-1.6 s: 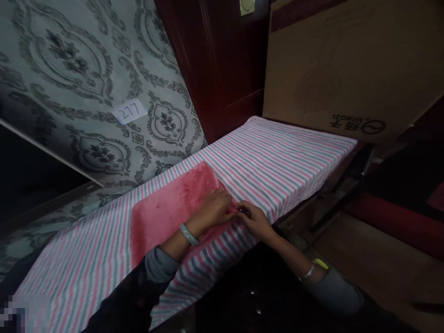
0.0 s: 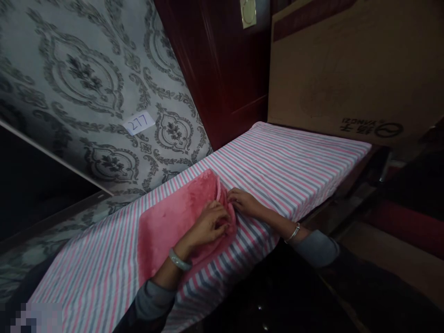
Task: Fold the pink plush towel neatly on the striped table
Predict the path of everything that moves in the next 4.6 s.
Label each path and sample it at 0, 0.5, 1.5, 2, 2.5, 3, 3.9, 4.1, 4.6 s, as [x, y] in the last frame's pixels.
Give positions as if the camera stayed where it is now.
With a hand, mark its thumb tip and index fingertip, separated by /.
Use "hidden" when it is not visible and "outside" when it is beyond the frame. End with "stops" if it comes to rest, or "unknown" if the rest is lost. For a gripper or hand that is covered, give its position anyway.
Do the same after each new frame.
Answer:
left hand: [232, 224]/[230, 226] [230, 225]/[229, 225] [231, 223]/[228, 224] [231, 224]/[230, 224] [234, 226]/[242, 228] [235, 215]/[244, 212] [246, 229]/[244, 208] [251, 236]/[250, 210] [172, 245]/[163, 233]
right hand: [232, 202]/[229, 206] [237, 207]/[234, 209] [239, 213]/[231, 209] [234, 211]/[234, 214] [239, 209]/[233, 210] [241, 205]/[240, 212] [248, 221]/[239, 205] [252, 215]/[242, 201] [223, 231]/[221, 208]

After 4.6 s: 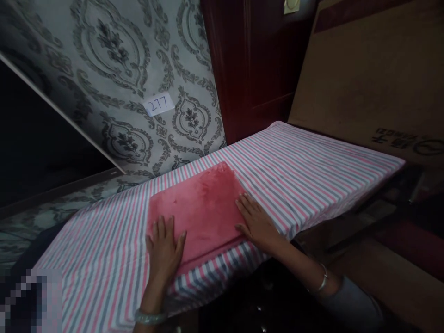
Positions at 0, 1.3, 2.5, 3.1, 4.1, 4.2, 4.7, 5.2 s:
left hand: [180, 230]/[172, 217] [206, 189]/[206, 177] [223, 182]/[233, 177] [220, 185]/[227, 182] [220, 183]/[225, 180] [220, 183]/[225, 180] [218, 182]/[222, 180] [221, 185]/[228, 180]
right hand: [233, 224]/[233, 201] [220, 207]/[221, 187] [234, 207]/[229, 197] [230, 170]/[233, 176] [225, 174]/[223, 170] [225, 174]/[224, 170] [225, 176]/[222, 175] [225, 179]/[223, 178]

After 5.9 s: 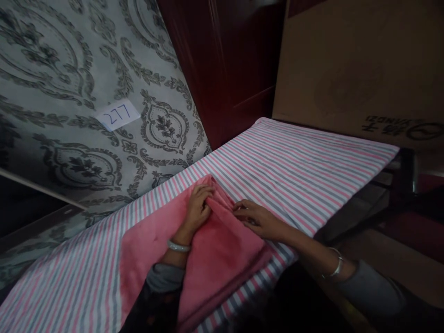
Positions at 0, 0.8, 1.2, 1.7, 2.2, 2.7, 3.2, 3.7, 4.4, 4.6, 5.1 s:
left hand: [209, 205]/[215, 200] [212, 198]/[213, 184] [224, 206]/[224, 187] [220, 198]/[221, 182] [226, 193]/[218, 183] [218, 182]/[215, 178] [222, 187]/[215, 176] [226, 187]/[217, 181] [195, 188]/[191, 180] [174, 206]/[171, 197] [139, 236]/[132, 228]
right hand: [239, 223]/[230, 221] [244, 232]/[238, 241] [260, 236]/[243, 224] [227, 249]/[214, 225] [225, 262]/[220, 232] [233, 267]/[226, 240] [234, 267]/[226, 240] [234, 269]/[227, 242] [239, 263]/[230, 241] [244, 259]/[232, 243] [244, 237]/[243, 218]

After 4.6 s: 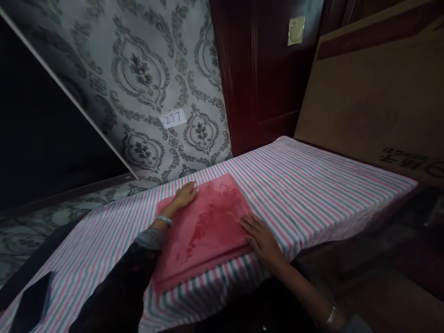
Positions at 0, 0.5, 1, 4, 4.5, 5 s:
left hand: [198, 189]/[195, 183] [170, 204]/[164, 198] [169, 211]/[168, 206] unknown
right hand: [246, 235]/[239, 223] [249, 222]/[251, 210] [247, 220]/[250, 209] unknown

